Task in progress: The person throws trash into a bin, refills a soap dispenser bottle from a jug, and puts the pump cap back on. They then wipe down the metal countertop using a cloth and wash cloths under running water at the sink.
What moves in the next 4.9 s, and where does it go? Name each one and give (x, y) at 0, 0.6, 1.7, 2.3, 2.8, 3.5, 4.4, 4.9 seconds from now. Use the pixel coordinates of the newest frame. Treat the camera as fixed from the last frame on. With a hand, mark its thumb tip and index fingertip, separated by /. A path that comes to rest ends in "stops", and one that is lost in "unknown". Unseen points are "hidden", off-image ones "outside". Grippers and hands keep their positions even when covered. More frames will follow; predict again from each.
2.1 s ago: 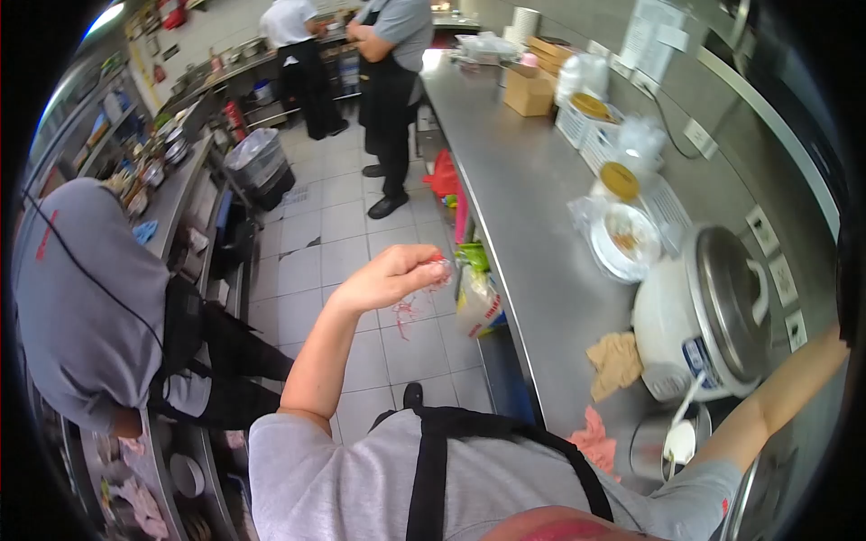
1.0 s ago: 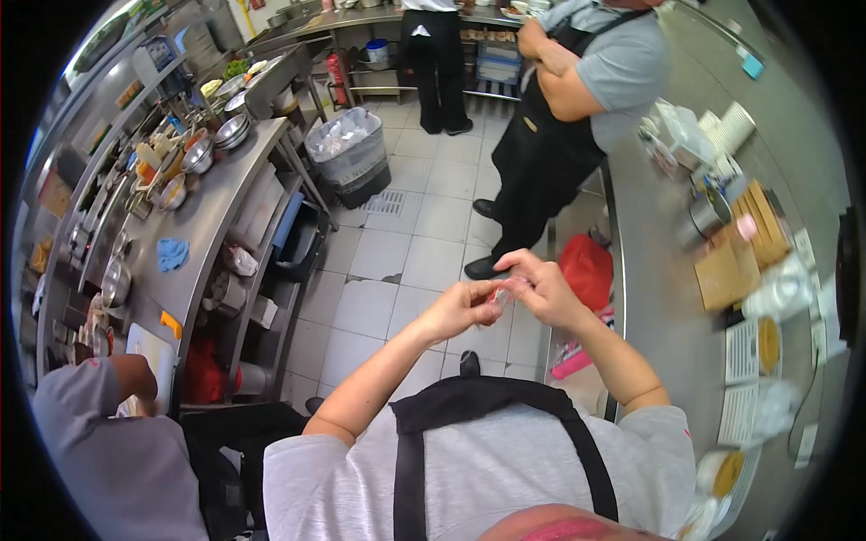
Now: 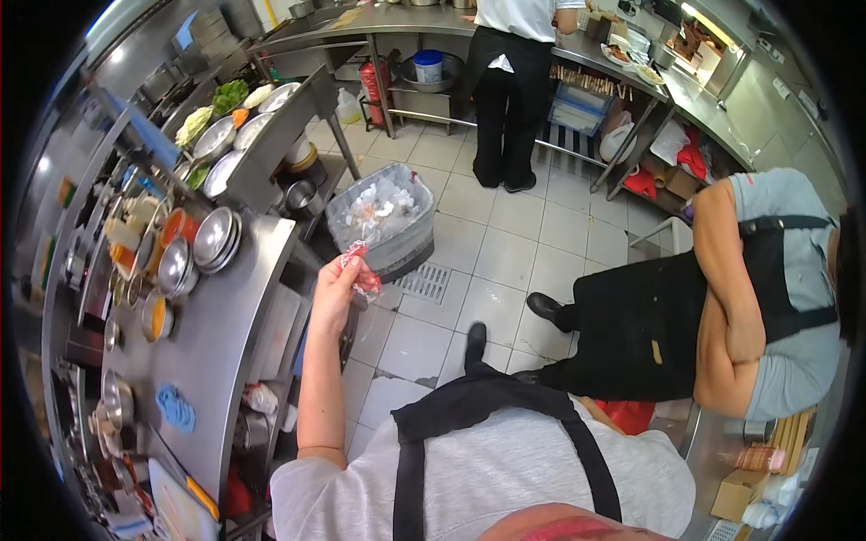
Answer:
red and clear plastic wrapper: (361, 270) (357, 122) hidden hidden hidden hidden hidden hidden
left hand: (357, 253)/(366, 263) (357, 99)/(362, 105) (383, 158)/(372, 158) (449, 186)/(443, 192) (494, 262)/(488, 263) (587, 444)/(584, 440) (521, 447)/(513, 445) (420, 488)/(410, 480)
right hand: (566, 409)/(566, 415) (516, 192)/(518, 192) (532, 227)/(532, 231) (508, 342)/(508, 347) (472, 447)/(471, 448) outside unknown

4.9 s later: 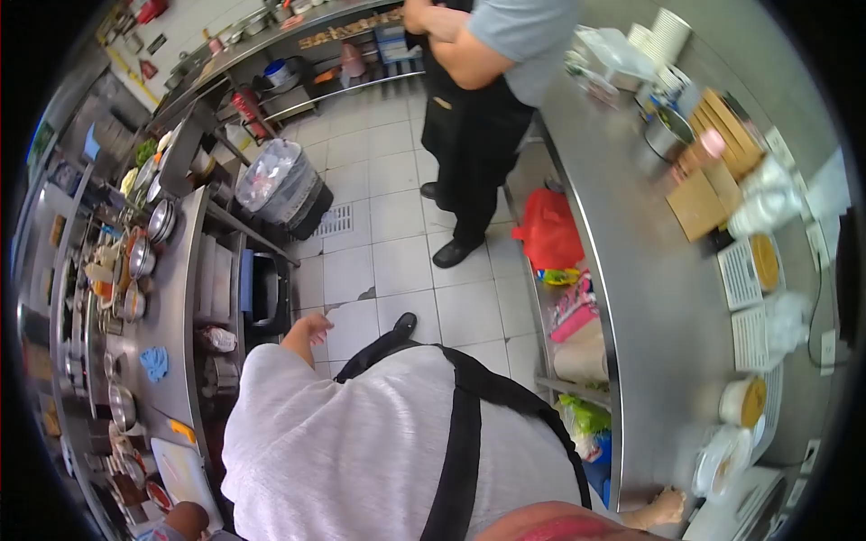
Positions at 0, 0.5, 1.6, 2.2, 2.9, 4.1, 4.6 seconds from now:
tan cloth: (673, 503) (447, 209) (323, 20) outside outside hidden hidden
salmon pink cloth: hidden (292, 21) (292, 21) (292, 21) (293, 12) (172, 101) (155, 118)
left hand: (332, 321)/(328, 323) (316, 247)/(316, 250) (270, 183)/(271, 186) (271, 71)/(273, 74) (254, 129)/(257, 131) (168, 106)/(167, 104) (155, 106)/(155, 104)
right hand: (672, 482)/(675, 490) (485, 206)/(487, 208) (343, 18)/(339, 23) outside (290, 6)/(289, 8) (176, 100)/(172, 100) (155, 115)/(153, 117)

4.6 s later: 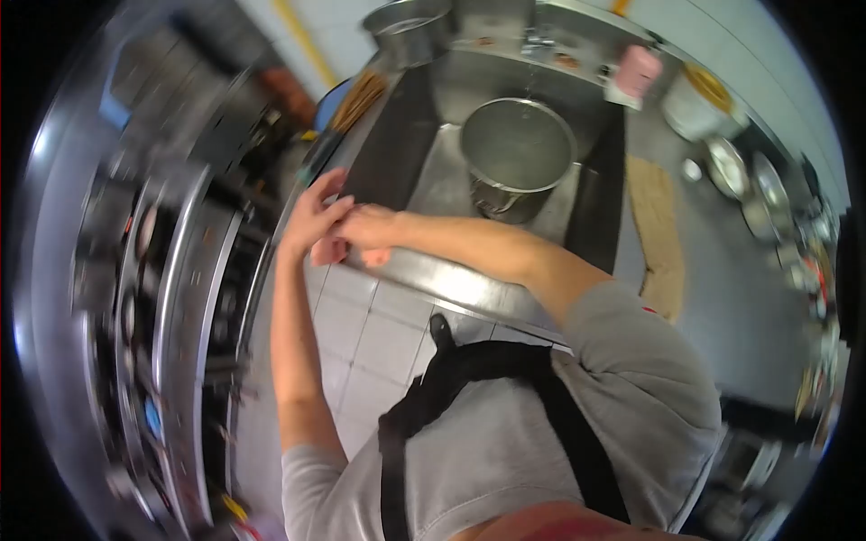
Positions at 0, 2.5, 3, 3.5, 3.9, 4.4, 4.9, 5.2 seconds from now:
salmon pink cloth: (342, 250) hidden (670, 195) stops
pink soap dispenser bottle: (636, 70) hidden hidden hidden (661, 313) (643, 231) (672, 281) (671, 269)
black and silver pump cap with tube: (655, 42) hidden hidden hidden (728, 314) (690, 317) (692, 299) (692, 299)

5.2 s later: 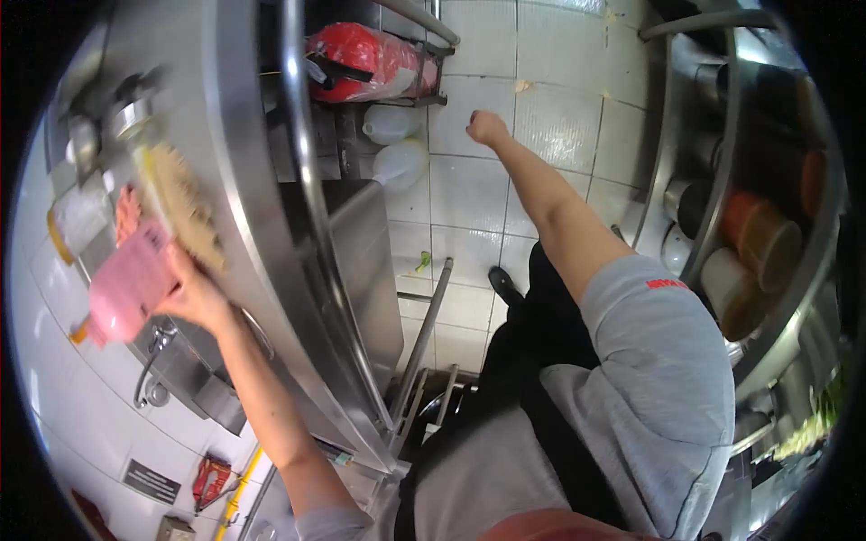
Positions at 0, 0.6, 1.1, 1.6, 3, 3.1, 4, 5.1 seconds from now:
translucent liquid soap jug: (402, 165) (401, 163) (504, 167) (642, 206) hidden hidden (53, 391) hidden
white jug cap: hidden (380, 182) (477, 159) (611, 125) hidden hidden hidden (100, 356)
left hand: (172, 240)/(146, 251) (247, 337)/(220, 352) (174, 241)/(147, 260) (161, 280)/(126, 297) unknown
right hand: (467, 124)/(471, 120) (398, 180)/(392, 173) (478, 171)/(490, 171) (633, 158)/(648, 155) unknown

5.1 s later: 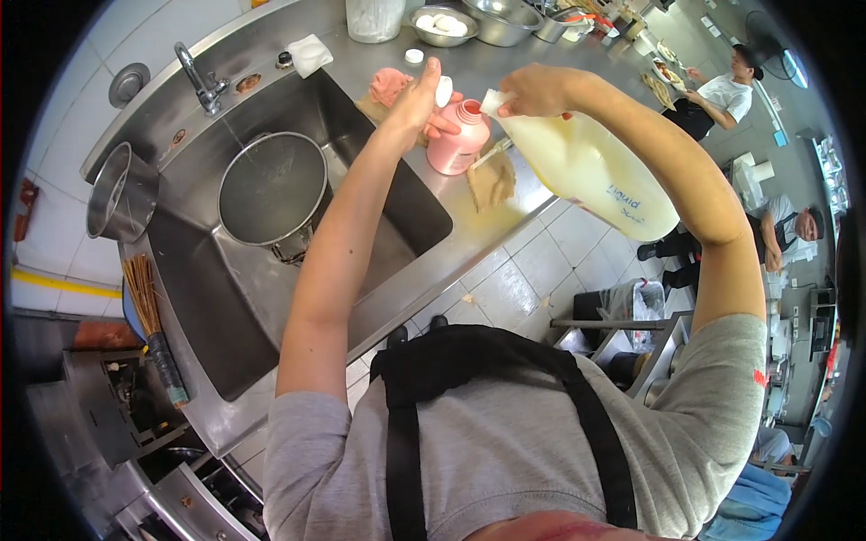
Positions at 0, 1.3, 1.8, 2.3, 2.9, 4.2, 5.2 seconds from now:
translucent liquid soap jug: (590, 165) (598, 163) (602, 163) (604, 163) (607, 165) (611, 165) (595, 164)
left hand: (434, 55)/(444, 80) (428, 52)/(441, 82) (409, 48)/(441, 78) (414, 49)/(437, 76) (413, 52)/(437, 91) (416, 55)/(433, 90) (416, 61)/(434, 91)
right hand: (504, 106)/(519, 97) (510, 106)/(524, 97) (516, 106)/(530, 95) (518, 106)/(530, 94) (520, 105)/(538, 95) (521, 106)/(538, 89) (506, 108)/(523, 95)

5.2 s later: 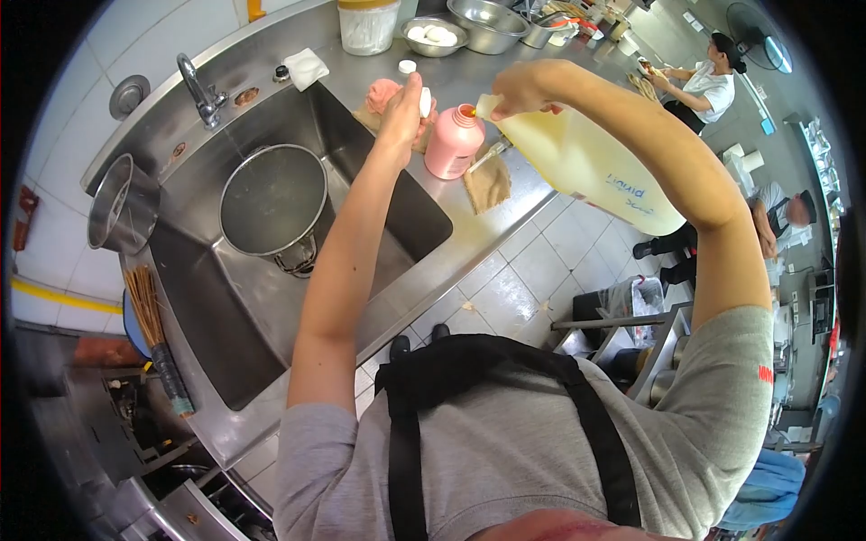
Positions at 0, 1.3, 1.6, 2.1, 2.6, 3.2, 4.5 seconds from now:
black and silver pump cap with tube: (499, 146) (499, 146) (499, 146) (499, 146) (499, 146) (499, 146) (541, 106)
translucent liquid soap jug: (587, 160) (576, 200) (596, 247) (590, 297) (535, 305) (436, 284) hidden
white jug cap: (425, 101) (489, 101) (551, 156) (584, 219) (508, 288) (426, 289) hidden
left hand: (415, 69)/(432, 97) (491, 97)/(493, 89) (549, 177)/(579, 135) (589, 217)/(571, 198) (485, 265)/(490, 217) (481, 265)/(480, 213) (455, 158)/(418, 110)
right hand: (501, 111)/(516, 98) (504, 128)/(513, 114) (558, 177)/(560, 158) (598, 240)/(597, 232) (516, 300)/(521, 291) (436, 293)/(434, 284) (546, 112)/(538, 98)

